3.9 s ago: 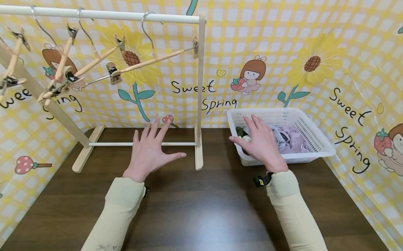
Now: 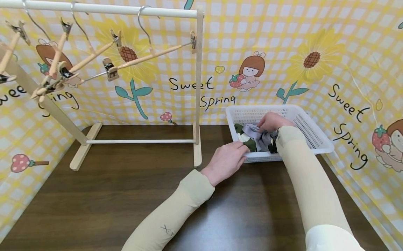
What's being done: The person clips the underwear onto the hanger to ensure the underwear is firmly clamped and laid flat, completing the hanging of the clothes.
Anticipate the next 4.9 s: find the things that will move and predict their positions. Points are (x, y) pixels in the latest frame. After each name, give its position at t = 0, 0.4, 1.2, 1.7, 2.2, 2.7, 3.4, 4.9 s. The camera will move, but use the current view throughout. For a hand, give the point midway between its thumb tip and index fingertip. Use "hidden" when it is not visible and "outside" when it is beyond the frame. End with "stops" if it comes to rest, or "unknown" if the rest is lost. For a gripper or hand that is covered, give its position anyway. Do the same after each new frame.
gray boxer briefs: (259, 137) (262, 135) (259, 129) (257, 126) (248, 125) (240, 125) (211, 140) (188, 133)
left hand: (240, 154) (240, 154) (239, 154) (239, 144) (227, 131) (219, 127) (195, 105) (132, 92)
right hand: (251, 130) (254, 119) (253, 106) (245, 102) (236, 97) (232, 99) (220, 110) (227, 125)

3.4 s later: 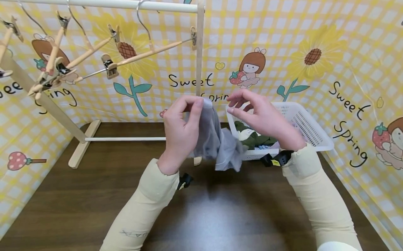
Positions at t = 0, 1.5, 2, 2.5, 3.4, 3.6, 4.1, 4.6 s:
gray boxer briefs: (215, 139) (189, 132) (186, 135) (174, 150) (178, 171) (175, 195) (177, 197) (180, 194)
left hand: (196, 102) (131, 89) (125, 92) (164, 101) (131, 122) (144, 144) (155, 178) (158, 155)
right hand: (220, 107) (228, 123) (227, 113) (185, 154) (214, 148) (203, 155) (189, 194) (199, 161)

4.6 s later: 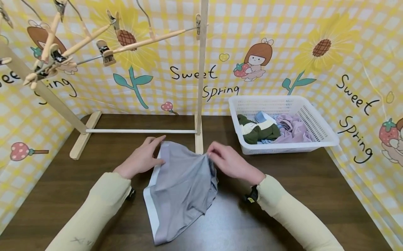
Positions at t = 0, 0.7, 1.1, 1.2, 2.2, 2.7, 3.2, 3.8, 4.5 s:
gray boxer briefs: (181, 188) (188, 190) (190, 185) (190, 181) (185, 142) (196, 144) (180, 196) (188, 182) (189, 184)
left hand: (159, 149) (177, 169) (172, 165) (168, 151) (141, 107) (114, 109) unknown
right hand: (201, 155) (201, 166) (214, 156) (215, 155) (225, 113) (249, 123) (203, 151) (209, 136) (207, 170)

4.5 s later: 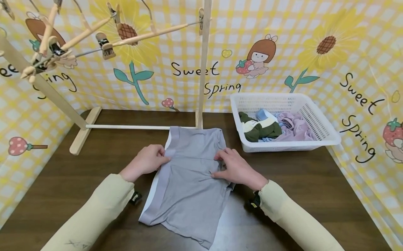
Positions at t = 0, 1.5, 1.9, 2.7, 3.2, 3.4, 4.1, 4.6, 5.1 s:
gray boxer briefs: (189, 181) (195, 182) (193, 182) (194, 184) (193, 185) (192, 185) (191, 185) (191, 186) (199, 185)
left hand: (161, 158) (165, 153) (165, 147) (161, 157) (161, 175) (159, 172) (154, 168) (156, 173) (168, 199)
right hand: (208, 168) (186, 220) (185, 220) (199, 192) (211, 183) (212, 183) (213, 184) (209, 185) (219, 174)

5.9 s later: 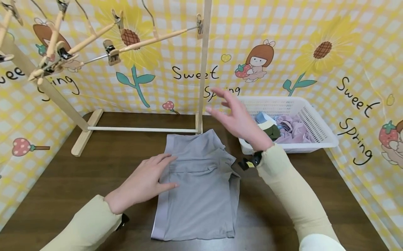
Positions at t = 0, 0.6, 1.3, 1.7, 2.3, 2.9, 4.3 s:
wooden clip hanger: (156, 39) (156, 39) (156, 39) (156, 38) (160, 32) (154, 36) (146, 108)
left hand: (171, 170) (166, 146) (146, 56) (132, 46) (136, 43) (130, 48) (126, 123)
right hand: (202, 99) (195, 56) stops

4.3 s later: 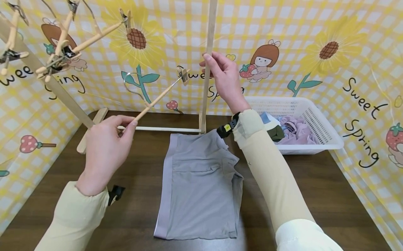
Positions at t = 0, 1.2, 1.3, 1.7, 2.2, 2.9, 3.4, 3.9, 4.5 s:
wooden clip hanger: (150, 106) (153, 151) (152, 152) (151, 157) (151, 172) (154, 175) stops
left hand: (131, 120) (138, 161) (139, 163) (141, 169) (145, 188) (146, 191) (149, 151) (150, 138) (152, 142)
right hand: (197, 57) (202, 87) (200, 96) (189, 123) (186, 141) (182, 148) (182, 142) (174, 133) (170, 139)

